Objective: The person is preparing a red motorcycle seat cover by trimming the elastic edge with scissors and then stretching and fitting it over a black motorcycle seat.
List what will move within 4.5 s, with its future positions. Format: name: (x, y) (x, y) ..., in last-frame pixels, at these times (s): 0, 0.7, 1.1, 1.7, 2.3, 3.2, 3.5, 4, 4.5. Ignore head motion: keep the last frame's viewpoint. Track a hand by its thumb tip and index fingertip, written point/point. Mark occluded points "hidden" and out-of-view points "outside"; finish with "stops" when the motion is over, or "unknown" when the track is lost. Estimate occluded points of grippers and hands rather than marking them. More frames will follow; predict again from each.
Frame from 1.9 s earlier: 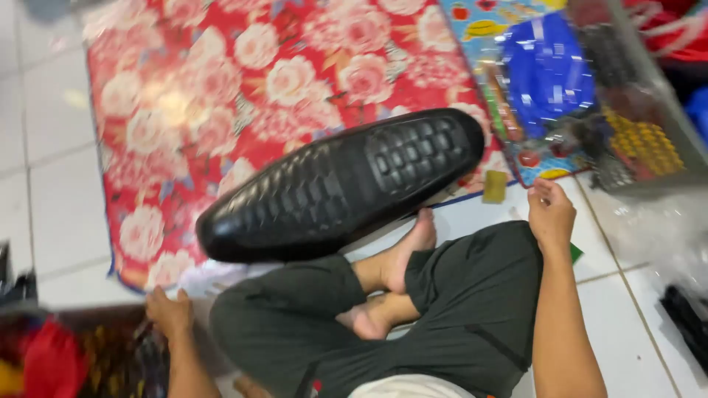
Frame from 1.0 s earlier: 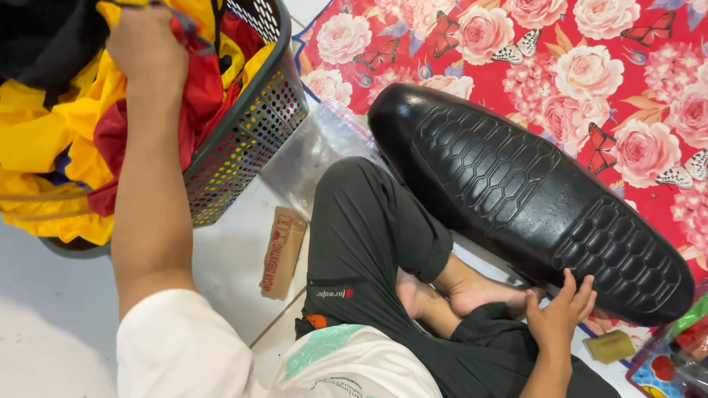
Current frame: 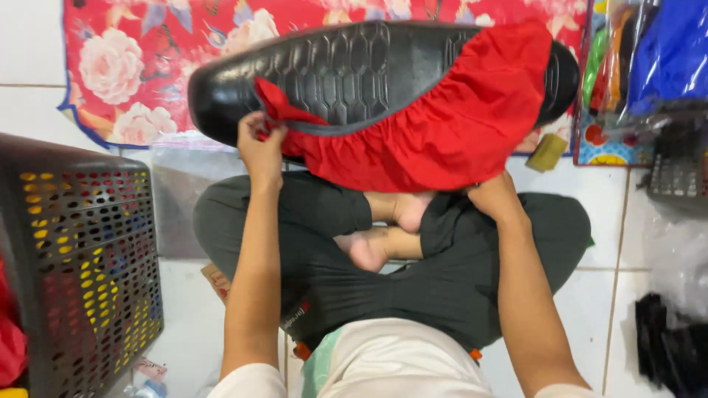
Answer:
red seat cover with grey elastic edge: (442, 127) (400, 144) (376, 152) (384, 76) (404, 70) (377, 81) (372, 82) (368, 80) (379, 101)
left hand: (284, 127)/(265, 115) (260, 114)/(242, 100) (245, 130)/(224, 103) (105, 57)/(86, 37) (238, 131)/(234, 115) (209, 129)/(189, 100) (205, 117)/(196, 101) (211, 132)/(198, 111) (393, 151)/(397, 133)
right hand: (470, 181)/(477, 155) (440, 56)/(456, 31) (483, 110)/(512, 69) outside (547, 122)/(556, 118) (462, 120)/(462, 109) (426, 119)/(419, 109) (430, 108)/(418, 107) (441, 142)/(429, 147)

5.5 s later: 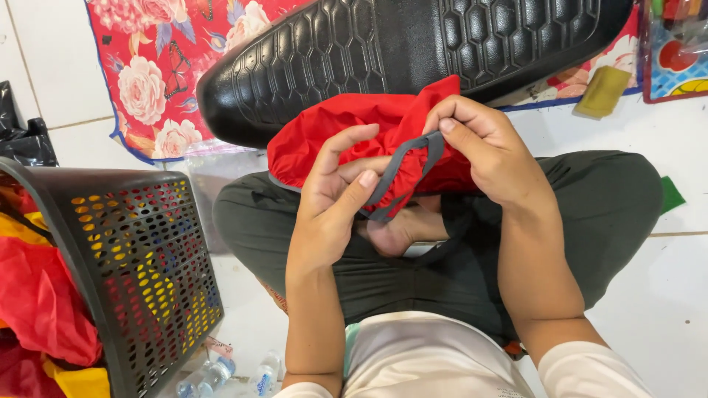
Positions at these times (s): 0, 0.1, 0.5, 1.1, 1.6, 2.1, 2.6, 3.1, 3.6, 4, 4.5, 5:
red seat cover with grey elastic edge: (371, 130) (375, 130) (359, 138) (392, 193) (368, 329) outside (358, 282) (357, 287) (366, 381) (388, 363) (398, 363) (392, 361)
left hand: (370, 175)/(370, 129) (375, 183)/(371, 127) (396, 201)/(380, 147) (320, 221)/(330, 227) (336, 327)/(344, 346) outside (281, 222)/(263, 220) (301, 242)/(290, 248) (305, 372)/outside (357, 373)/(374, 362) (384, 384)/(394, 384) (371, 393)/(381, 383)
right hand: (448, 124)/(430, 135) (443, 126)/(424, 136) (427, 145)/(406, 137) (415, 236)/(425, 229) (411, 322)/(405, 339) (358, 357)/(370, 393) (343, 258)/(306, 263) (335, 254)/(320, 243) (447, 353)/(447, 358) (458, 347)/(456, 336) (502, 353)/(524, 330) (460, 361)/(443, 315)

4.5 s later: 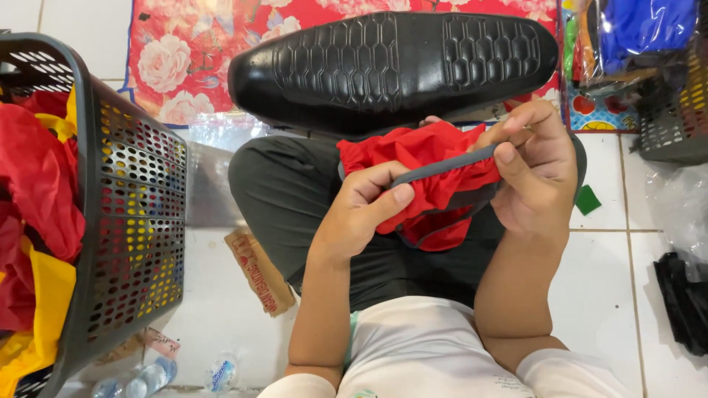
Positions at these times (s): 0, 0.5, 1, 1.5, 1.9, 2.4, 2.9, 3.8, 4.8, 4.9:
red seat cover with grey elastic edge: (423, 175) (420, 168) (417, 172) (420, 162) (410, 158) (402, 156) (399, 157) (416, 163) (406, 166) (405, 166)
left hand: (410, 189)/(416, 197) (404, 182)/(410, 183) (398, 163)/(394, 145) (408, 168)/(399, 142) (381, 164)/(368, 168) (349, 151)/(354, 192) (357, 162)/(347, 181) (409, 206)/(399, 201) (380, 182)/(386, 185) (384, 187)/(385, 182)
right hand: (503, 144)/(516, 128) (472, 159)/(458, 143) (453, 157)/(450, 137) (454, 138)/(472, 142) (460, 135)/(478, 149) (457, 147)/(435, 170) (453, 144)/(446, 158) (482, 156)/(484, 138) (478, 146)/(482, 140) (477, 144)/(481, 139)

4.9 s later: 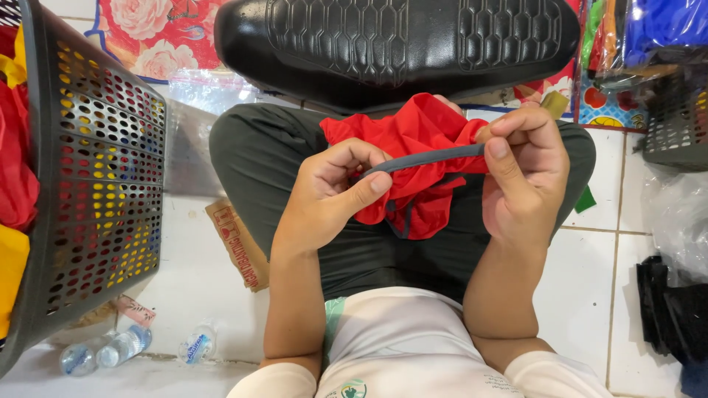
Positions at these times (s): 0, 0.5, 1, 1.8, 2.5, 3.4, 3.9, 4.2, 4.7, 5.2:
red seat cover with grey elastic edge: (412, 157) (400, 152) (387, 149) (381, 151) (388, 151) (395, 160) (388, 162) stops
left hand: (388, 180)/(389, 174) (361, 136)/(360, 137) (324, 132)/(347, 148) (327, 138)/(321, 146) (363, 135)/(368, 138) (383, 158)/(384, 141) (366, 151)/(353, 204) (362, 147)/(349, 203) (347, 150)/(337, 207) (362, 168)/(358, 158)
right hand: (493, 139)/(497, 133) (431, 164)/(449, 151) (396, 168)/(409, 187) (408, 164)/(418, 185) (378, 180)/(399, 162) (416, 156)/(406, 152) (435, 166)/(423, 138) (448, 160)/(440, 134) (466, 153)/(461, 129) (444, 156)/(455, 130)

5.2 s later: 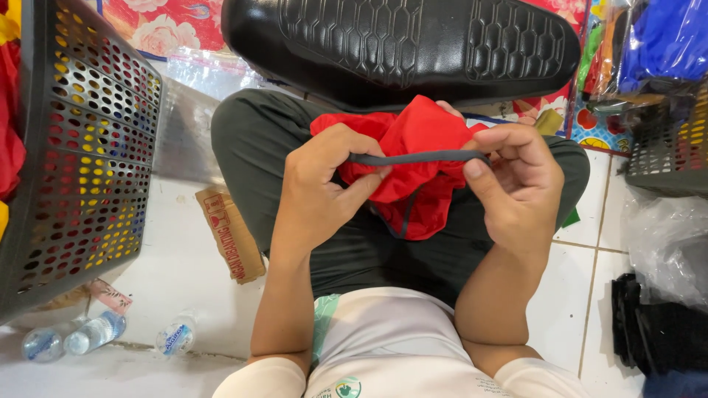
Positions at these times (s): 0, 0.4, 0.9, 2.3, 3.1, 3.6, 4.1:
red seat cover with grey elastic edge: (412, 157) (405, 151) (392, 151) (410, 146) (425, 144) stops
left hand: (386, 165)/(386, 153) (319, 129)/(350, 152) (307, 127)/(336, 165) (386, 150)/(366, 170) (357, 135)/(334, 121) (364, 138)/(339, 127) (334, 137)/(310, 116)
right hand: (465, 162)/(479, 138) (433, 150)/(428, 167) (436, 144)/(421, 172) (478, 157)/(491, 182) (589, 144)/(612, 172) (594, 164)/(622, 178) (626, 140)/(644, 161)

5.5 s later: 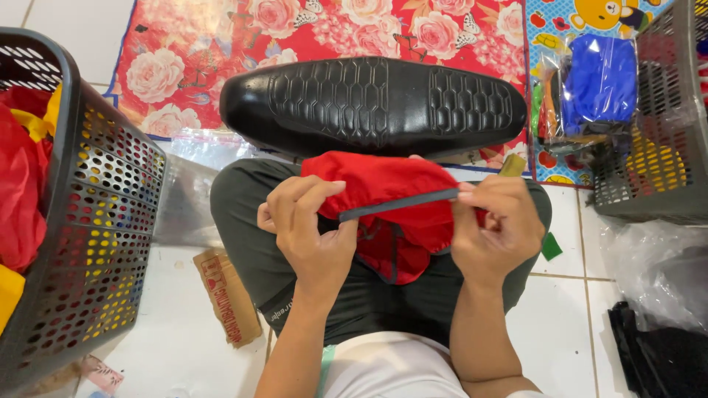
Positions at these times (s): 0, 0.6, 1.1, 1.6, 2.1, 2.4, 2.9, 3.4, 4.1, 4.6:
red seat cover with grey elastic edge: (387, 201) (385, 197) (407, 187) (396, 182) (383, 196) (374, 200) (372, 196) (384, 190) (392, 189) (397, 176)
left hand: (334, 190)/(345, 181) (332, 197)/(311, 202) (374, 228)/(375, 213) (383, 183)/(388, 159) (407, 200)/(397, 198) (410, 215)/(398, 202) (416, 222)/(419, 208) (361, 184)/(369, 210) (364, 174)/(356, 206) (332, 184)/(323, 186)
right hand: (458, 176)/(461, 198) (480, 172)/(477, 192) (514, 193)/(512, 205) (458, 193)/(463, 180) (430, 196)/(436, 189) (441, 194)/(434, 191) (463, 185)/(469, 185) (473, 168)/(464, 184) (496, 188)/(473, 212) (528, 169)/(535, 187)

